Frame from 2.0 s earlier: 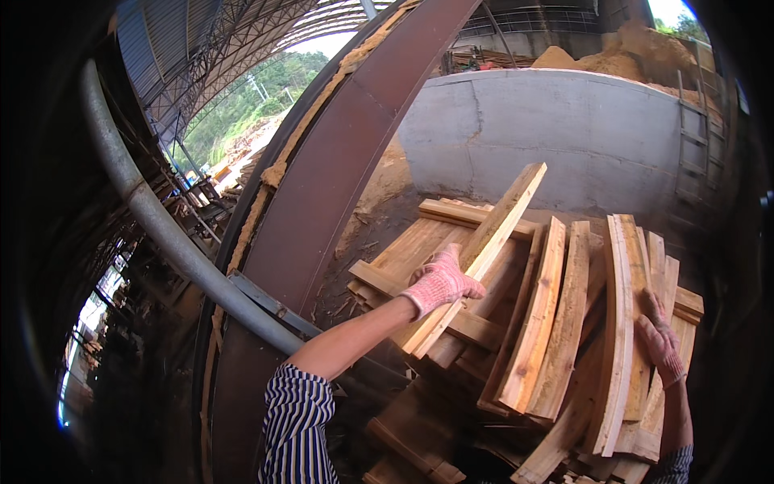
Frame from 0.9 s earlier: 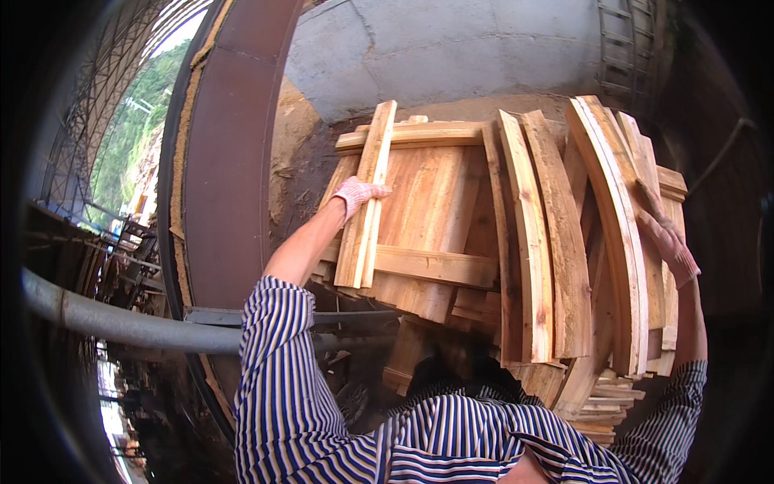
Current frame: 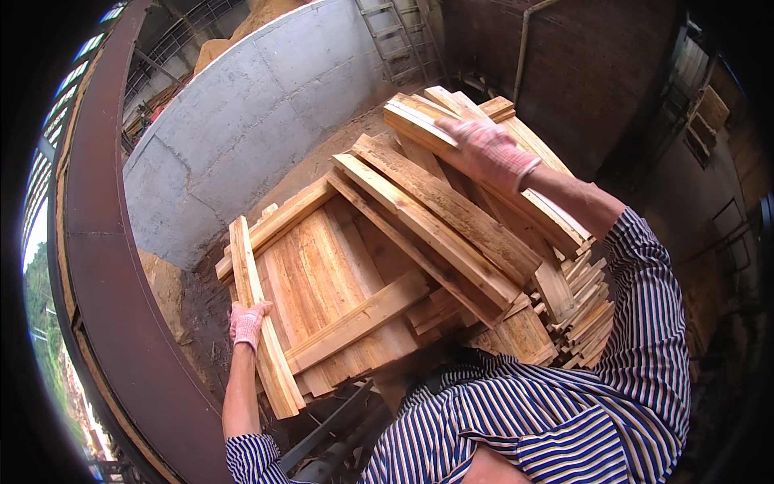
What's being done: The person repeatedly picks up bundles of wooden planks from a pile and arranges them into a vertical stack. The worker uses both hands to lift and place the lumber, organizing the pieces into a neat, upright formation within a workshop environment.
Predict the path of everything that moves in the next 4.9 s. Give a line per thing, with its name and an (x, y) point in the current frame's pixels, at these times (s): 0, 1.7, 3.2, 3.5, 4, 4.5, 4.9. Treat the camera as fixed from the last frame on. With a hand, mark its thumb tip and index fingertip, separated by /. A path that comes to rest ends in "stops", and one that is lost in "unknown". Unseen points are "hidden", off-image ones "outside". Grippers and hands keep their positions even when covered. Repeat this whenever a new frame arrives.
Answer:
pale pinkish plank: (450, 208) (440, 194) (286, 312) (280, 305) stops
orange-toned curved plank: (478, 169) (478, 169) (478, 169) (486, 172) (392, 220) (294, 300) (294, 300)
pale knotty plank: hidden hidden (430, 205) (430, 205) (430, 205) (430, 205) (451, 182)
left hand: (267, 307)/(251, 307) (251, 291)/(250, 285) (248, 297)/(249, 292) (243, 298)/(244, 291) stops
right hand: (447, 158)/(444, 130) (424, 188)/(419, 170) (275, 279)/(291, 258) (403, 171)/(410, 140) (373, 203)/(382, 184) (377, 211)/(382, 184) (438, 152)/(446, 136)

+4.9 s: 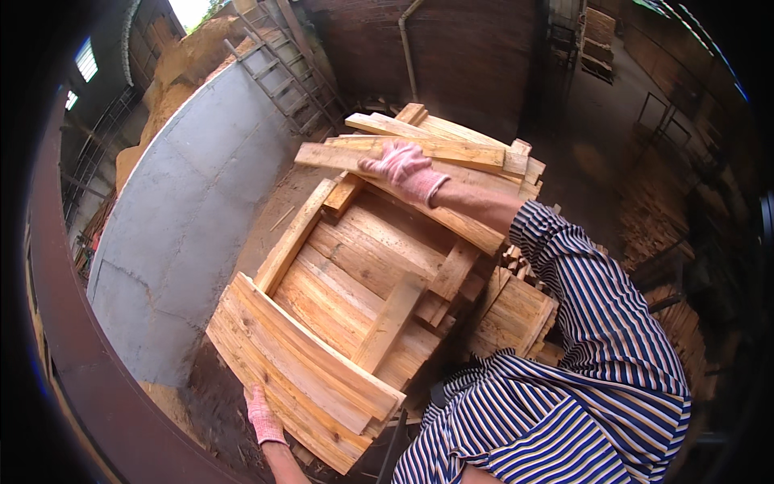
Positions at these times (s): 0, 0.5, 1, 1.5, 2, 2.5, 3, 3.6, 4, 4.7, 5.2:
pale knotty plank: (399, 188) (372, 224) (319, 331) stops
golden curved plank: hidden hidden (426, 203) (384, 221) (402, 183) (335, 308) stops
wide tan plank: hidden hidden (450, 204) (450, 204) (450, 204) (450, 204) (419, 175) (433, 190) (437, 206) (423, 200) (404, 210)
right hand: (375, 171)/(376, 156) (356, 221)/(344, 205) (353, 216)/(360, 207) (365, 214)/(384, 203) (400, 180)/(381, 166) (324, 271)/(327, 259) (419, 174)/(414, 163) (422, 153)/(407, 130) (415, 173)/(406, 148) (403, 198)/(392, 179) (397, 214)/(380, 190)

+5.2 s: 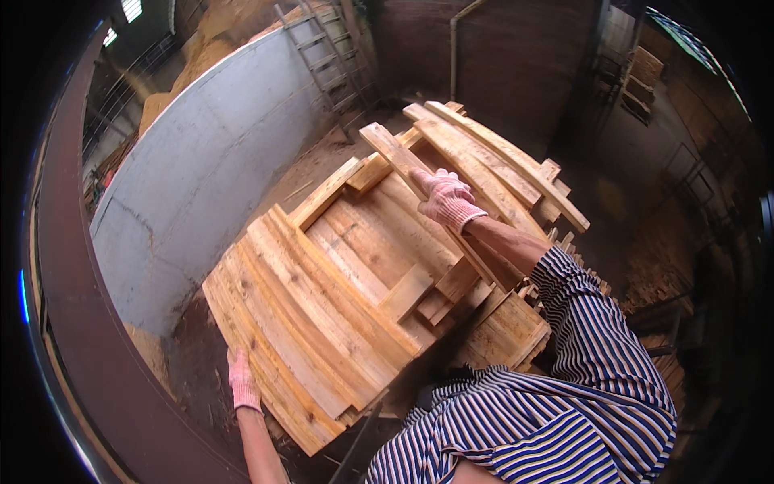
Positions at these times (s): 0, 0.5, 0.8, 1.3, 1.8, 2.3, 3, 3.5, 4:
wide tan plank: (435, 200) (361, 266) stops
light wooden plank: (484, 181) (484, 181) (490, 140) (450, 149) (389, 206) (339, 282) (320, 306) stops
left hand: (240, 345)/(242, 340) (242, 342)/(243, 338) (240, 345)/(242, 339) (243, 346)/(242, 339) (244, 347)/(247, 344) (228, 344)/(232, 340) (247, 324)/(259, 318) outside outside
right hand: (427, 202)/(416, 175) (444, 178)/(447, 158) (471, 148)/(470, 136) (466, 160)/(462, 138) (391, 218)/(384, 185) (371, 230)/(375, 207) (384, 218)/(383, 214) (387, 206)/(381, 194) (400, 200)/(395, 189)

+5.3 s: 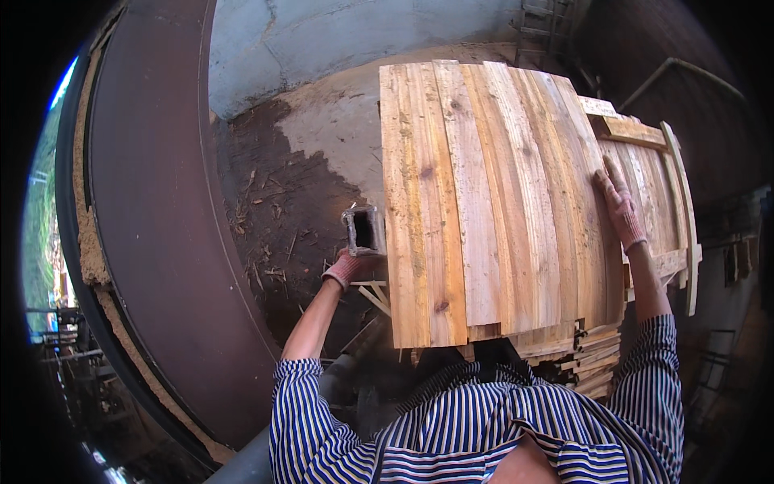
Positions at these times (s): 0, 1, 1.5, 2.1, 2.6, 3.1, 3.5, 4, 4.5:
long narrow curved plank: (686, 215) (686, 215) (686, 215) (686, 215) (686, 215) (686, 215) (686, 215) (673, 207) (614, 181)
grey rectangular metal tube: (363, 240) (379, 228) (295, 314) (293, 383) (312, 379) hidden hidden hidden hidden
left hand: (377, 261)/(379, 241) (382, 274)/(362, 239) (320, 299)/(301, 295) (286, 377)/(272, 379) (253, 388)/(265, 378) (306, 160)/(299, 140) (569, 143)/(550, 114) (653, 214)/(648, 184) (633, 200)/(664, 170)
right hand: (600, 174)/(602, 159) (602, 167)/(594, 151) (612, 165)/(607, 152) (612, 167)/(604, 150) (596, 186)/(589, 166) (580, 164)/(586, 157) (637, 233)/(662, 205) (675, 282)/(688, 270) (677, 249)/(688, 222)

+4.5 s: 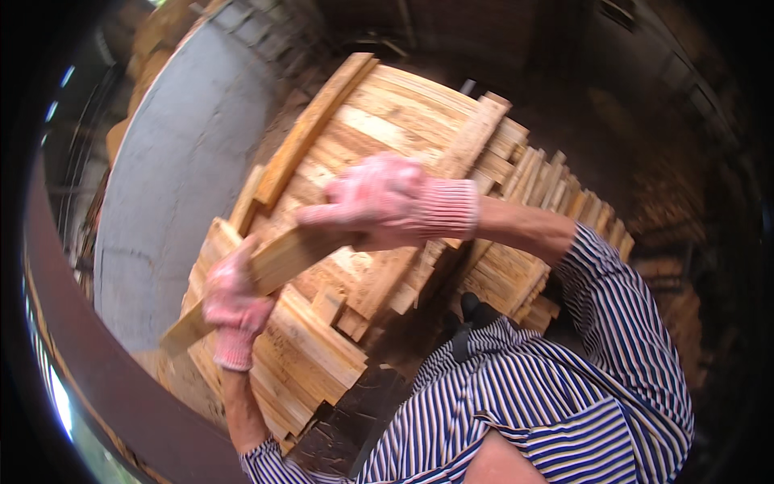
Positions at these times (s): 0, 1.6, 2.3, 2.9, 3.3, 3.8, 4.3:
long narrow curved plank: (266, 272) hidden hidden hidden hidden hidden (379, 103)
bundle of curved planks: hidden (538, 180) (520, 188) (534, 189) (530, 202) (561, 185) (536, 77)
left hand: (273, 279)/(249, 234) (507, 203)/(496, 218) (496, 204)/(499, 214) (532, 196)/(535, 203) (530, 210)/(526, 216) (563, 220)/(548, 211) (578, 99)/(544, 86)
right hand: (351, 239)/(309, 222) (562, 243)/(560, 244) (510, 207)/(525, 209) (540, 198)/(535, 206) (534, 208)/(525, 215) (567, 208)/(556, 210) (585, 118)/(561, 97)

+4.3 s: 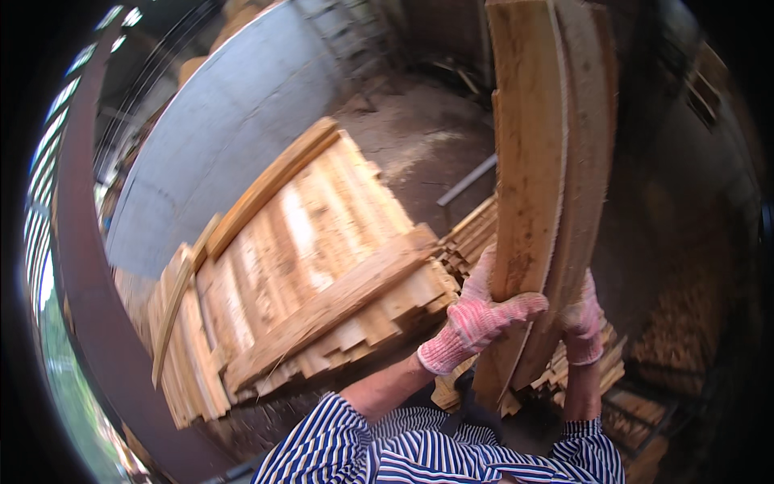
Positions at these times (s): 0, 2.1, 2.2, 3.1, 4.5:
long narrow curved plank: (179, 296) (163, 318) (163, 317) (150, 335) (150, 335)
bundle of curved planks: (544, 200) (155, 356) (153, 357) (162, 355) (191, 339)
left hand: (545, 297)/(518, 240) (135, 359)/(158, 323) (133, 361)/(157, 326) (135, 353)/(153, 331) (159, 321)/(178, 302)
right hand: (555, 316)/(562, 247) (192, 309)/(176, 293) (189, 310)/(173, 296) (279, 237)/(284, 199) (162, 339)/(177, 306)

